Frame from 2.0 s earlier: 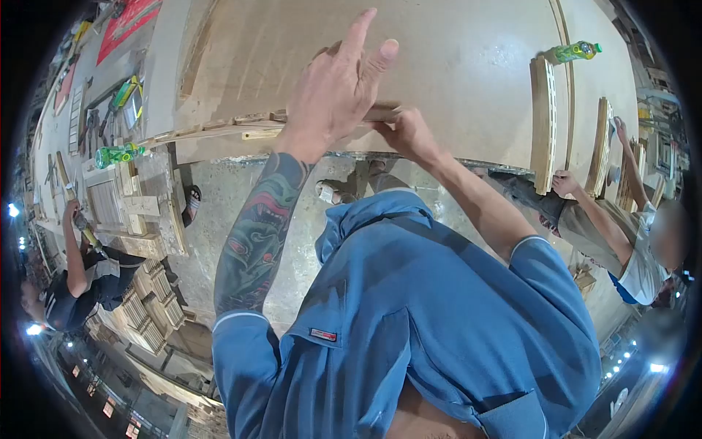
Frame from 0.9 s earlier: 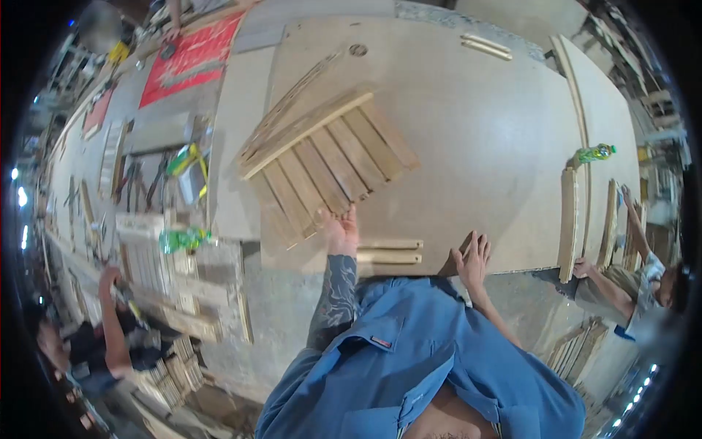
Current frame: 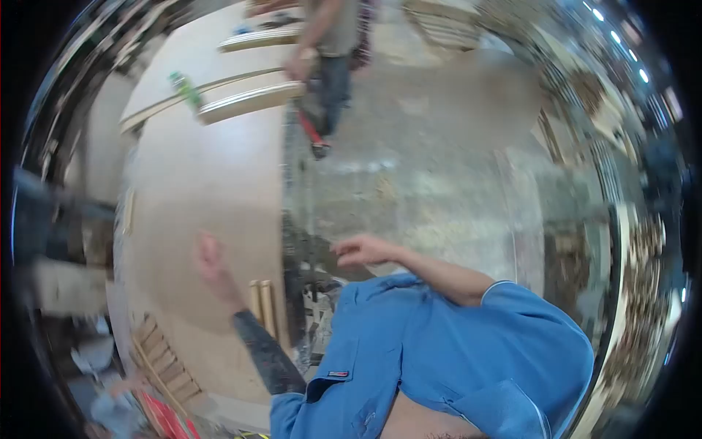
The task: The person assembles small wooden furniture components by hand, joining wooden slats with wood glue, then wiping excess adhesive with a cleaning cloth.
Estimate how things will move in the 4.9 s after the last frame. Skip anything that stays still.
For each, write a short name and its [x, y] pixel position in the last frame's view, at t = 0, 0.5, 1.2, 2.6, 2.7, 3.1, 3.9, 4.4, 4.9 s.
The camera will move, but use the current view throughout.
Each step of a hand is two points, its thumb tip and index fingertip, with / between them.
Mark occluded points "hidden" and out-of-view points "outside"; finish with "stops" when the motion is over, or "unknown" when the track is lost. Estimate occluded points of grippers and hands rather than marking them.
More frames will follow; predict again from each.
crisscrossed stack of wooden slats: hidden hidden [672, 271] [637, 278] [637, 277] [638, 278] [638, 280] [639, 276] [626, 277]
left hand: [208, 244]/[203, 235] [656, 232]/[676, 217] [666, 206]/[668, 206] [636, 271]/[633, 272] [633, 271]/[630, 272] [626, 256]/[623, 256] [628, 269]/[625, 270] [624, 256]/[621, 256] [611, 262]/[607, 261]
right hand: [341, 265]/[331, 250] [654, 295]/[677, 254] [624, 315]/[622, 320] [626, 283]/[624, 283] [628, 282]/[626, 283] [630, 286]/[627, 288] stops

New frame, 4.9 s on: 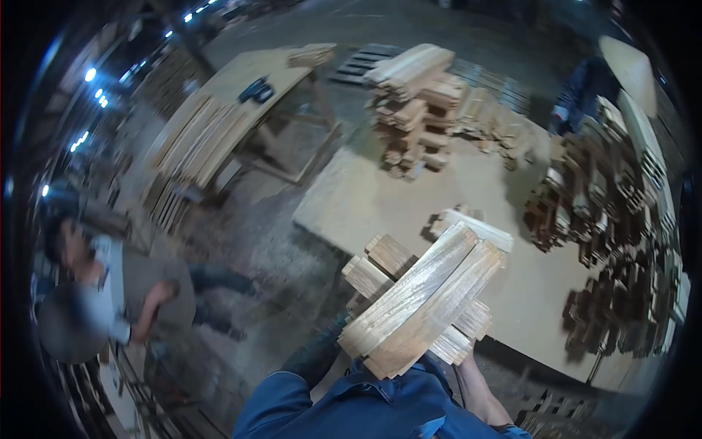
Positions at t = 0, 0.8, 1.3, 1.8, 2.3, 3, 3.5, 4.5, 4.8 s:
crisscrossed stack of wooden slats: [419, 299] [239, 383] [178, 410] outside outside outside outside outside outside
left hand: [367, 309]/[368, 305] [232, 396]/[235, 391] [191, 428]/[194, 425] outside outside stops

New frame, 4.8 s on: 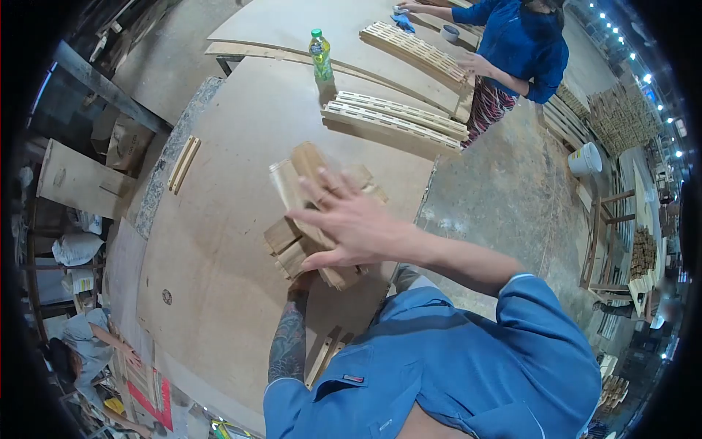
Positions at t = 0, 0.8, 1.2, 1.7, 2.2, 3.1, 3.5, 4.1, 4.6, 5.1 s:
crisscrossed stack of wooden slats: [324, 217] [271, 213] [273, 207] stops
blue cleaning cloth: [403, 21] [403, 21] [403, 21] [403, 21] [442, 45] [394, 106] [305, 82] [317, 104] [349, 126] [392, 163]
slotted wooden rail: [391, 131] [391, 131] [391, 131] [391, 131] [391, 131] [391, 131] [361, 135] [371, 136] stops
slotted wooden rail: [394, 123] [394, 123] [394, 123] [394, 123] [394, 123] [394, 123] [367, 129] [373, 131] stops
pair of slotted wooden rails: [401, 112] [401, 112] [401, 112] [401, 112] [401, 112] [401, 112] [373, 128] stops
left hand: [315, 268]/[307, 260] [281, 257]/[264, 253] [384, 235]/[366, 236] [400, 156]/[386, 154] [423, 140]/[394, 154] [431, 163]/[384, 168] [431, 163]/[396, 171] [426, 167]/[395, 179] [426, 165]/[396, 177] [418, 172]/[397, 178]
right hand: [308, 257]/[292, 202] [264, 198]/[249, 152] [424, 23]/[408, 30] [441, 22]/[426, 28] [451, 32]/[440, 38] [406, 93]/[395, 84] [327, 72]/[316, 69] [333, 101]/[325, 99] [363, 131]/[352, 126] [409, 170]/[398, 162]

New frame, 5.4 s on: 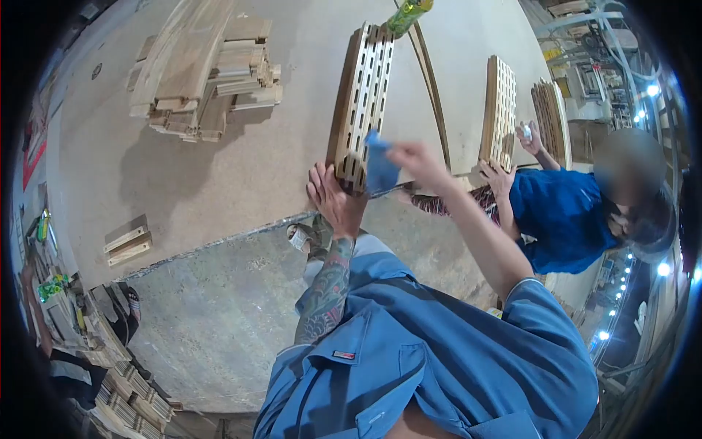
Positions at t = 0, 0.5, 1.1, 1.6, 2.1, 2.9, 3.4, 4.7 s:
blue cleaning cloth: [380, 165] [376, 40] [359, 185] [421, 105] stops
slotted wooden rail: [350, 104] [350, 104] [350, 104] [361, 79] [337, 101] [224, 202] [85, 229] [59, 151]
slotted wooden rail: [360, 105] [360, 105] [360, 105] [360, 105] [360, 105] [321, 115] [281, 234] [136, 248]
left hand: [364, 180]/[331, 164] [371, 182]/[329, 165] [362, 189]/[331, 167] [379, 151]/[337, 119] [339, 162]/[318, 146] [202, 261]/[198, 244] [91, 287]/[85, 283] [115, 262]/[111, 245]
right hand: [389, 154]/[387, 159] [373, 48]/[364, 45] [378, 192]/[362, 186] [413, 122]/[418, 102] [372, 168]/[380, 159] [296, 174]/[332, 159] [273, 301]/[277, 286] [146, 244]/[138, 230]

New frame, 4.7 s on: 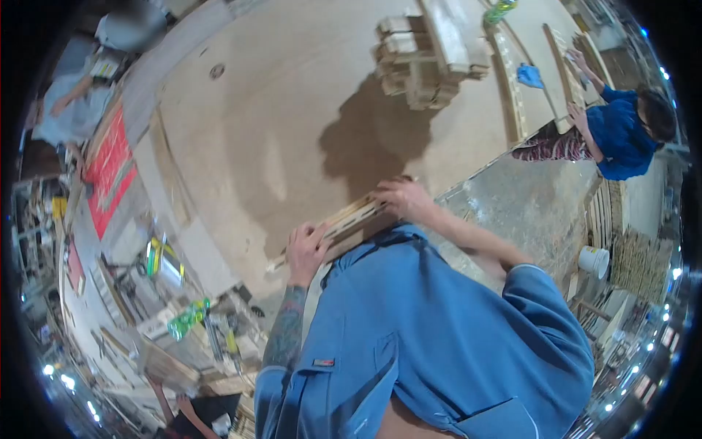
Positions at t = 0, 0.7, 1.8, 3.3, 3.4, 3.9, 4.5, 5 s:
flat wooden slat: hidden [415, 54] [275, 171] [276, 173] [276, 173] [277, 181] [244, 293] [246, 327]
flat wooden slat: hidden hidden [233, 180] [229, 205] [226, 207] stops
flat wooden slat: hidden hidden [301, 139] [331, 136] [330, 136] [325, 144] stops
left hand: [330, 242]/[324, 224] [401, 99]/[381, 89] [263, 181]/[242, 184] [229, 199]/[224, 194] [226, 193]/[219, 187] [262, 151]/[258, 144] [227, 253]/[229, 242] [247, 305]/[247, 298]
right hand: [388, 205]/[378, 193] [438, 105]/[445, 93] [307, 152]/[321, 138] [358, 145]/[350, 132] [359, 142]/[352, 128] [366, 152]/[359, 138] [267, 270]/[267, 257] [280, 275]/[272, 271]

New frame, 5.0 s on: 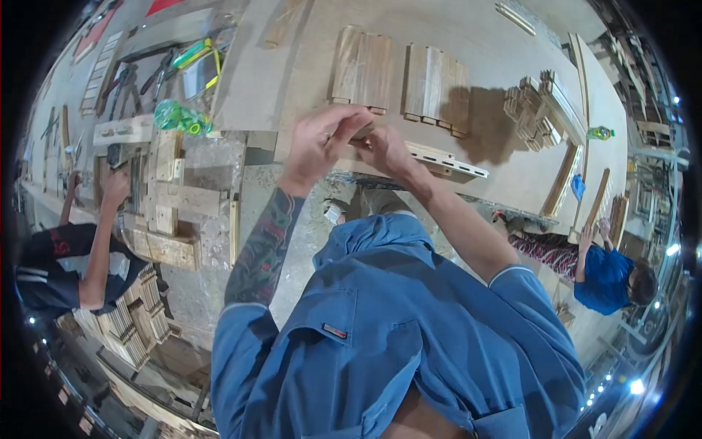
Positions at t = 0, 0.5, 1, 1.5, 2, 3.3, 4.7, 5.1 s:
flat wooden slat: [356, 130] [380, 76] hidden hidden hidden hidden hidden hidden
flat wooden slat: [432, 85] [431, 86] [448, 114] [398, 122] hidden hidden hidden hidden
flat wooden slat: [378, 74] [378, 74] [378, 74] [378, 74] [378, 74] [424, 124] hidden hidden
flat wooden slat: [363, 70] [363, 70] [363, 70] [363, 70] [363, 70] [363, 70] [467, 117] [438, 148]
left hand: [363, 118]/[363, 114] [369, 50]/[361, 39] [406, 47]/[407, 51] [409, 54]/[403, 58] [435, 111]/[427, 91] [432, 85]/[426, 67] [469, 111]/[452, 100] [481, 109]/[466, 94]
right hand: [354, 144]/[350, 134] [440, 55]/[432, 43] [449, 114]/[451, 108] [394, 132]/[394, 119] [386, 144]/[381, 131] [411, 136]/[412, 131] [439, 131]/[433, 128] [425, 159]/[423, 149]

